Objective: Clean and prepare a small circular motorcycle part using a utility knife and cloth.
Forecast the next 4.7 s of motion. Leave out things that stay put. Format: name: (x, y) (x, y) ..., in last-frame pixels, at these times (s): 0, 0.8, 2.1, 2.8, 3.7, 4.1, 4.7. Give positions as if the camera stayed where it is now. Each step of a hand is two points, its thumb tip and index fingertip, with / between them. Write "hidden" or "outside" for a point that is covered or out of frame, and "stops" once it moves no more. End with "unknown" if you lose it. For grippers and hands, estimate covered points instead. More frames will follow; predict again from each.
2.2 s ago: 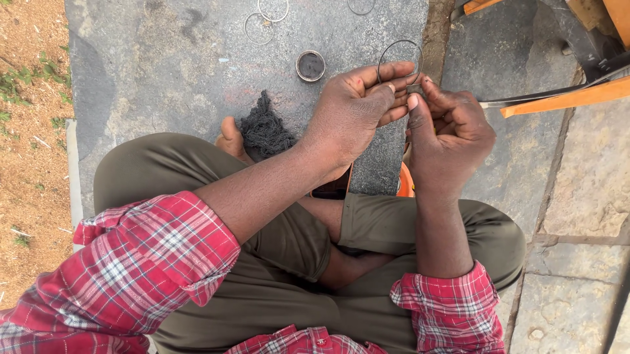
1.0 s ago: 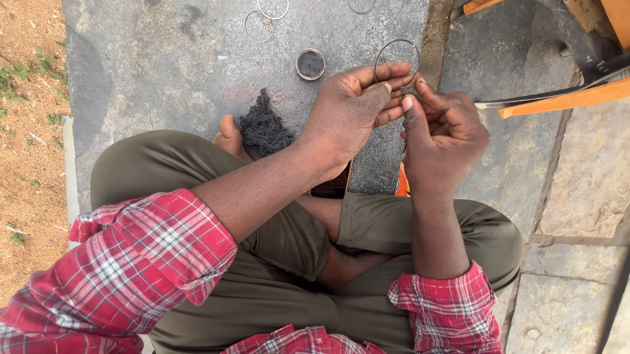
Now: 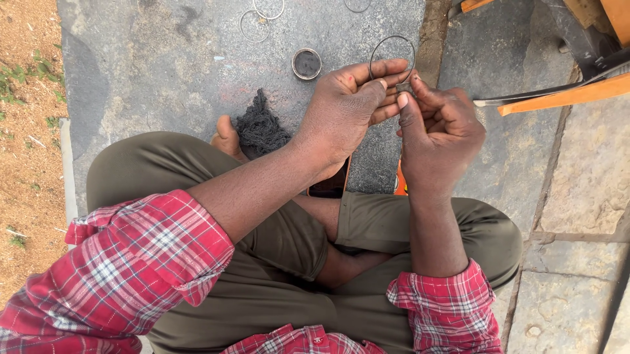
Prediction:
thin dark metal ring: (393, 59) (405, 67) (394, 51) (397, 63) (399, 65) stops
yellow utility knife: hidden (429, 159) (410, 158) hidden hidden (407, 182) (407, 175)
left hand: (385, 82)/(401, 66) (393, 91)/(412, 71) (385, 70)/(397, 48) (387, 75)/(405, 59) (387, 78)/(406, 59) (387, 79)/(405, 62) (389, 80)/(406, 66)
right hand: (405, 96)/(414, 86) (452, 90)/(455, 72) (421, 93)/(434, 81) (418, 95)/(426, 94) (412, 98)/(421, 101) stops

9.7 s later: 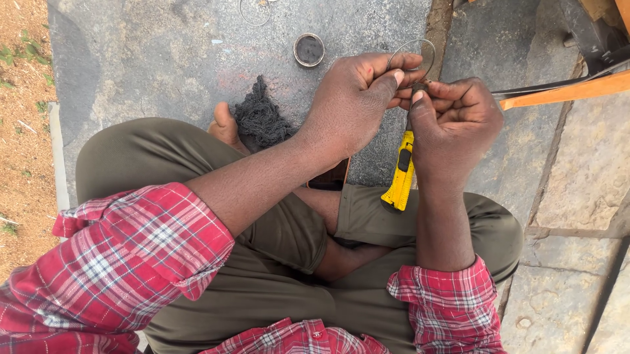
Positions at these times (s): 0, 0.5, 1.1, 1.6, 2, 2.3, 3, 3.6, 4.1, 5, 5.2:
thin dark metal ring: (412, 62) (409, 59) (408, 57) (408, 59) (406, 61) (406, 61) (407, 58) (400, 54) (400, 52) stops
yellow utility knife: (404, 161) (399, 154) (404, 159) (404, 160) (404, 162) (404, 162) (397, 157) (403, 155) (402, 153) (403, 148) (396, 153)
right hand: (422, 88)/(429, 93) (420, 92)/(431, 94) (419, 91)/(430, 94) (420, 90)/(431, 92) (417, 93)/(427, 95) (417, 91)/(425, 93) (419, 92)/(431, 92) (416, 87)/(424, 84) stops

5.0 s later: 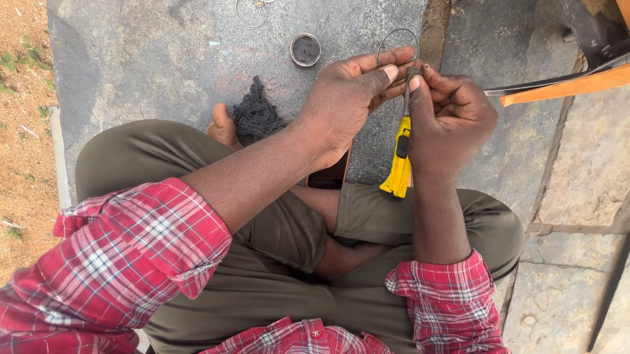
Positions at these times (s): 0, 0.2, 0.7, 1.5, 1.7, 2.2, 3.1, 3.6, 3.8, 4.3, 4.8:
thin dark metal ring: (398, 51) (398, 50) (397, 51) (393, 50) (391, 51) (389, 51) (388, 55) (385, 58) (385, 58) (388, 55) (388, 52)
yellow utility knife: (402, 148) (395, 152) (383, 157) (378, 158) (389, 173) (396, 169) (381, 175) (391, 176) (395, 177) (381, 168) (387, 178)
left hand: (390, 69)/(408, 56) (389, 69)/(405, 53) (390, 69)/(408, 55) (384, 68)/(401, 52) (384, 68)/(402, 53) (379, 69)/(397, 55) stops
right hand: (415, 81)/(422, 80) (412, 84)/(419, 83) (398, 87)/(407, 87) (395, 88)/(403, 89) (396, 86)/(403, 88) (401, 82)/(406, 84) (391, 90)/(396, 86) (400, 87)/(406, 84) stops

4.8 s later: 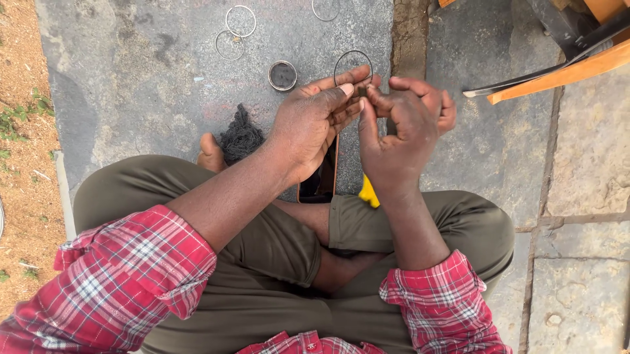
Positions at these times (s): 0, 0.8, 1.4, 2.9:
yellow utility knife: (367, 187) (371, 187) (374, 187) (355, 180)

